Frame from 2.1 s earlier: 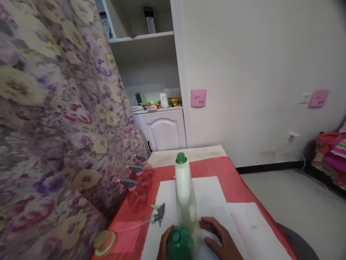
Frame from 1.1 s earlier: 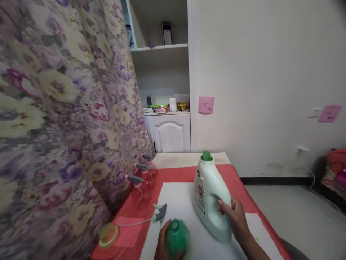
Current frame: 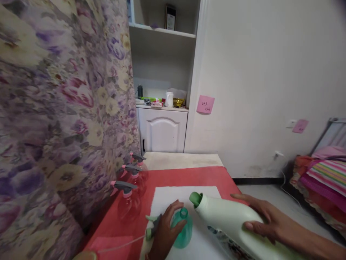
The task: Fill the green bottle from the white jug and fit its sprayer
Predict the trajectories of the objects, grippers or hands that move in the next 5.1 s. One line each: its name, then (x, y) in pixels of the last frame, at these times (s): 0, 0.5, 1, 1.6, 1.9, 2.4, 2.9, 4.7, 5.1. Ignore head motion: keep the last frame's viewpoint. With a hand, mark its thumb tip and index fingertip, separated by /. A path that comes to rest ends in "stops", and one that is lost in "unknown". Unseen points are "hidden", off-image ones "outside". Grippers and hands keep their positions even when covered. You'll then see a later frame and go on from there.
white jug with green spout: (241, 230) (243, 230) (239, 228) (246, 228) (246, 227) (249, 228) (252, 228) (254, 229) (255, 230)
left hand: (183, 219)/(184, 207) (185, 217)/(187, 206) (184, 231)/(185, 206) (185, 230)/(185, 206) stops
right hand: (246, 224)/(232, 203) (248, 213)/(238, 197) (237, 223)/(217, 203) (235, 221)/(217, 208) (234, 220)/(219, 212) (234, 218)/(217, 209) (235, 218)/(218, 205) (235, 216)/(217, 200) (235, 217)/(218, 200)

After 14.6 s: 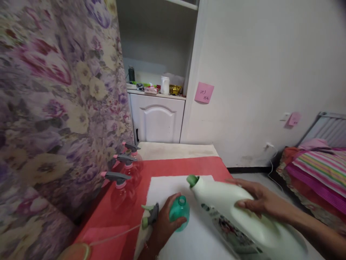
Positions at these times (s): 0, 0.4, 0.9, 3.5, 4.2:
green translucent bottle: (180, 213) (179, 212) (178, 214) (191, 228) (200, 231)
white jug with green spout: (243, 220) (202, 177) (202, 180) (209, 179) (209, 179)
gray and green sprayer head with tube: (151, 215) (151, 215) (151, 215) (201, 194) (200, 206)
left hand: (183, 218)/(180, 195) (181, 224)/(177, 196) (178, 226)/(173, 199) (208, 202)/(196, 191) (205, 214)/(199, 209)
right hand: (237, 202)/(224, 183) (210, 177)/(213, 160) (209, 198)/(211, 182) (194, 249)/(196, 214) (195, 249)/(197, 213)

